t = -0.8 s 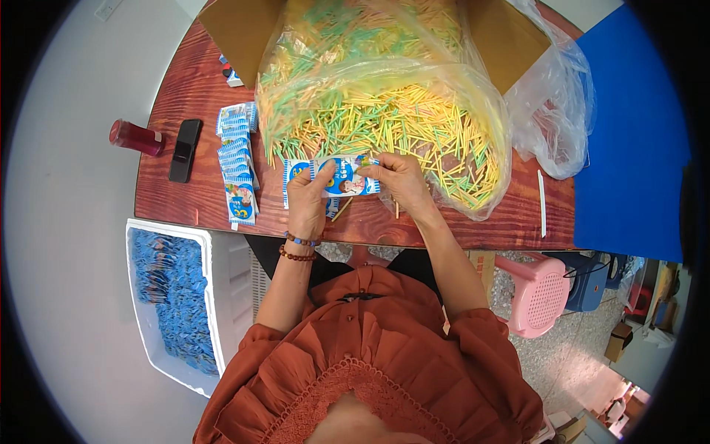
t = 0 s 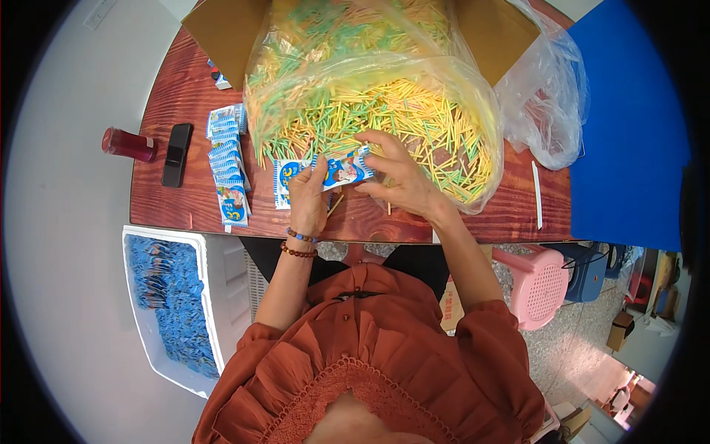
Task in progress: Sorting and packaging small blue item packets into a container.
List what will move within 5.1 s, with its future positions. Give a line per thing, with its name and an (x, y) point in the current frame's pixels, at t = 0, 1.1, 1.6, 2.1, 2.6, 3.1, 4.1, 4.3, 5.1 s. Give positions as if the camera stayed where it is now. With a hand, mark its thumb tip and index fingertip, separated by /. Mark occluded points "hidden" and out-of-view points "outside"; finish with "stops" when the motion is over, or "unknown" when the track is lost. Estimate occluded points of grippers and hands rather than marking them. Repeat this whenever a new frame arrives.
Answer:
blue and white snack packet: (343, 170) (336, 173) (337, 173) (338, 172) (337, 171) (345, 164) (341, 128) (351, 142) (360, 155)
bunch of yellow candy sticks: hidden hidden hidden hidden (437, 97) (434, 106) (392, 138) (435, 122) (405, 123)
left hand: (319, 159)/(331, 167) (312, 165)/(328, 171) (315, 165)/(329, 170) (315, 166)/(329, 170) (315, 162)/(327, 171) (325, 156)/(339, 167) (317, 122)/(337, 130) (325, 135)/(342, 146) (341, 141)/(359, 150)
right hand: (365, 185)/(363, 168) (412, 104)/(413, 91) (412, 99)/(411, 92) (409, 101)/(413, 92) (417, 103)/(422, 99) (431, 93)/(422, 95) (393, 127)/(384, 127) (432, 112)/(424, 105) (402, 112)/(393, 106)

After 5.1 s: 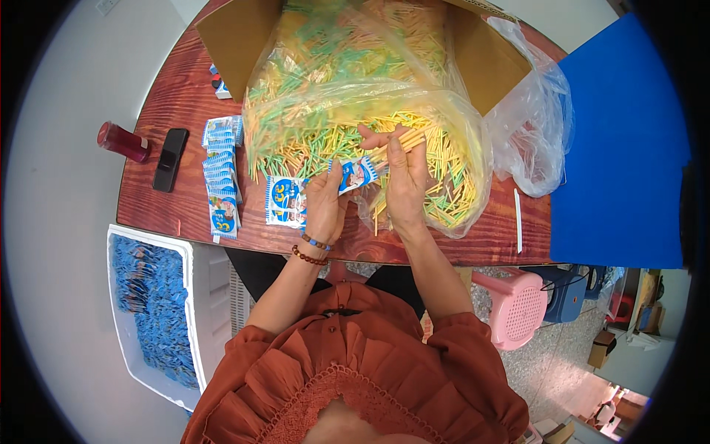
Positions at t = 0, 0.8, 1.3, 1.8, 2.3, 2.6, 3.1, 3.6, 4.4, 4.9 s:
blue and white snack packet: (352, 176) (349, 171) (351, 161) (351, 162) (345, 161) (344, 161) (341, 157) (325, 156) (218, 209) (213, 216)
bunch of yellow candy sticks: (398, 150) (384, 151) (369, 141) (363, 137) hidden hidden hidden hidden hidden hidden
left hand: (334, 161)/(350, 171) (331, 158)/(353, 160) (330, 154)/(351, 151) (329, 150)/(351, 146) (324, 152)/(345, 147) (322, 154)/(341, 147) (325, 156)/(343, 149) (319, 160)/(324, 151) (218, 211)/(219, 207) (217, 215)/(195, 212)
right hand: (397, 140)/(388, 133) (383, 143)/(367, 129) (367, 138)/(350, 117) (359, 138)/(346, 116) (359, 135)/(347, 135) (372, 127)/(352, 122) (352, 140)/(339, 133) (397, 122)/(381, 125) (350, 138)/(337, 138) (547, 185)/(541, 178)

